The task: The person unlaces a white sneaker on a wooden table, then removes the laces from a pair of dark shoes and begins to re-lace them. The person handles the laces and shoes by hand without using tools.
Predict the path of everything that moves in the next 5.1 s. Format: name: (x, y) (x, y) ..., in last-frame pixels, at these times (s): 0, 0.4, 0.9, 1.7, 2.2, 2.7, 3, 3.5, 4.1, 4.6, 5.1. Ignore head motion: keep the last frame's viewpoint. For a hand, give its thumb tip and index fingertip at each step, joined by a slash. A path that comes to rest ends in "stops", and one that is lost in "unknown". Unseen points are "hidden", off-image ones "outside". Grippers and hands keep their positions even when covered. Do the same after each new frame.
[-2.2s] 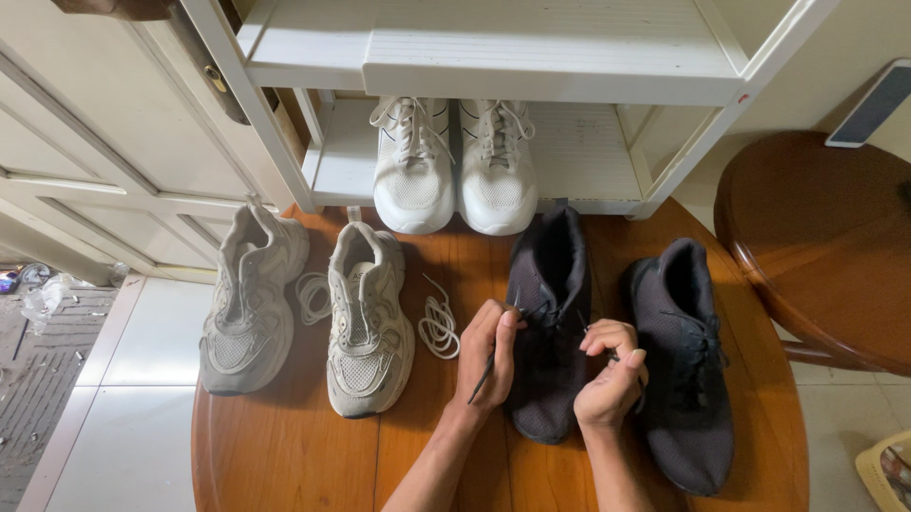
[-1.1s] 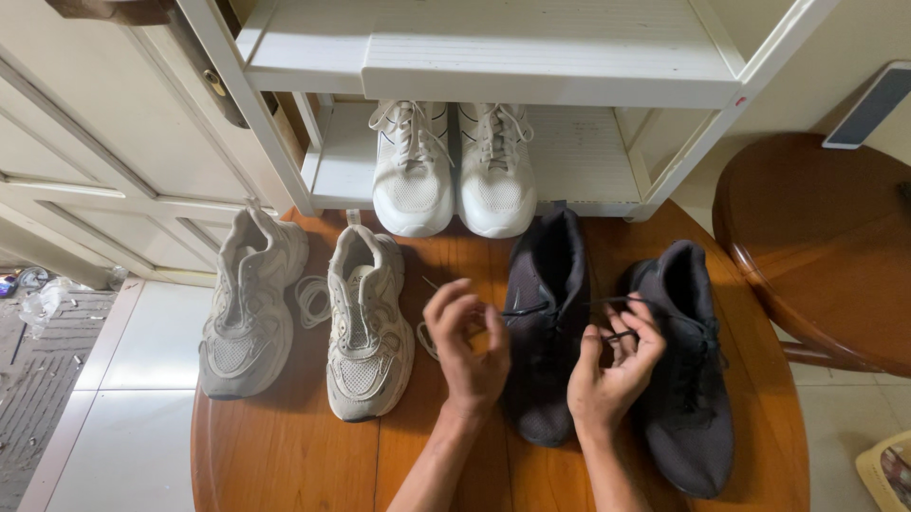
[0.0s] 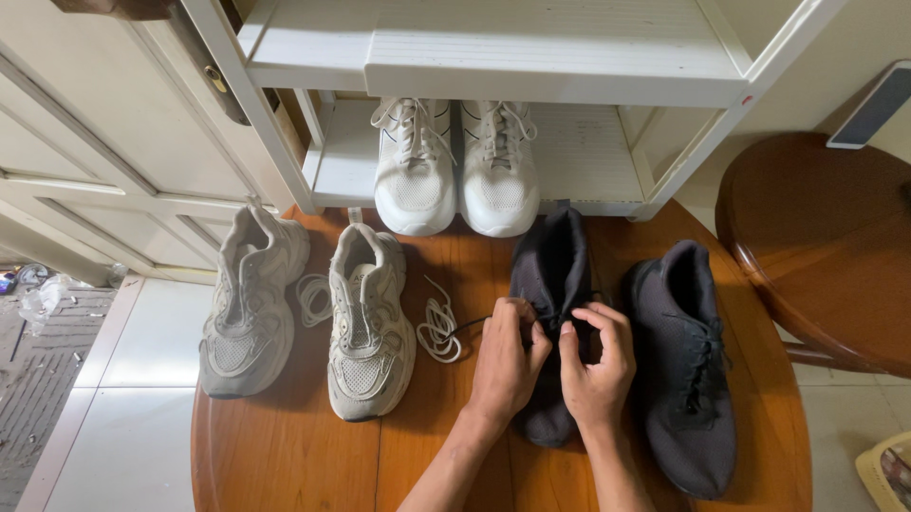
left hand: (544, 330)/(531, 314) (549, 327)/(544, 315) (543, 335)/(534, 328) (544, 329)/(536, 316) (535, 340)/(531, 323) (549, 330)/(540, 314) (549, 330)/(539, 314) (548, 331)/(537, 326) (547, 333)/(529, 320) (553, 333)/(539, 321) (547, 340)/(527, 331)
right hand: (567, 326)/(576, 313) (567, 329)/(575, 316) (564, 328)/(573, 316) (565, 327)/(572, 317) (565, 327)/(572, 316) (566, 327)/(605, 297) (569, 328)/(597, 319) (564, 328)/(574, 314) stops

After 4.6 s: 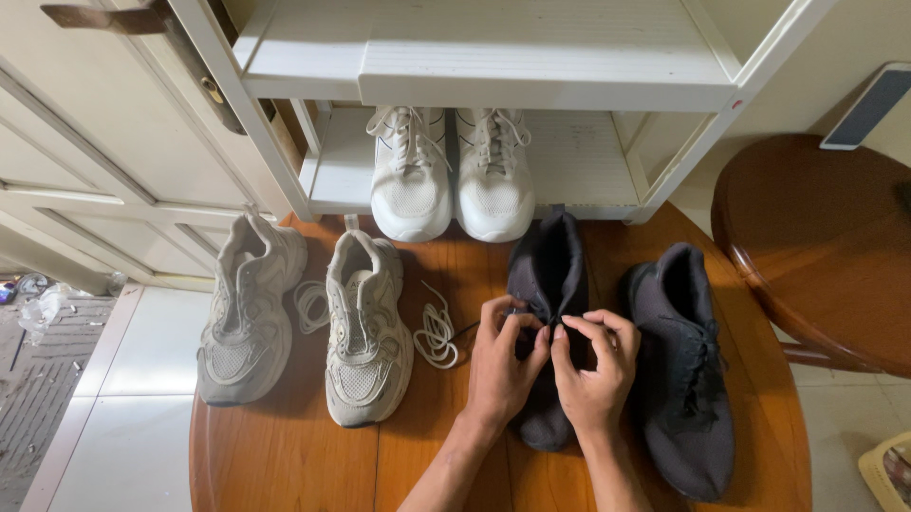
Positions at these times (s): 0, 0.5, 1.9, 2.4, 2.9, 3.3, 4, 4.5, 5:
left hand: (549, 335)/(535, 323) (543, 342)/(523, 334) (533, 328)/(521, 317) (543, 332)/(535, 324) (529, 335)/(521, 329) (543, 328)/(533, 315) (538, 346)/(523, 350) (541, 337)/(525, 329) (548, 340)/(536, 327)

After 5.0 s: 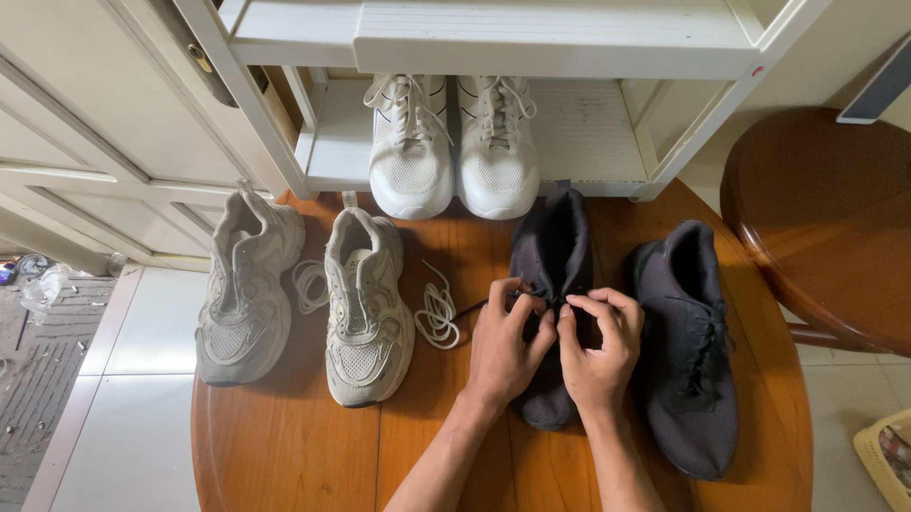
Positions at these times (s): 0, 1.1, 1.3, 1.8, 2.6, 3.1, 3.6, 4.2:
left hand: (554, 320)/(541, 307) (501, 309)/(493, 290) (515, 319)/(521, 299) (539, 317)/(530, 307) (555, 318)/(530, 306) stops
right hand: (564, 310)/(571, 299) (562, 307)/(564, 291) (555, 309)/(555, 287) (554, 309)/(561, 296) (583, 304)/(589, 298) (561, 306)/(572, 297) (572, 307)/(583, 306) (582, 309)/(591, 314)

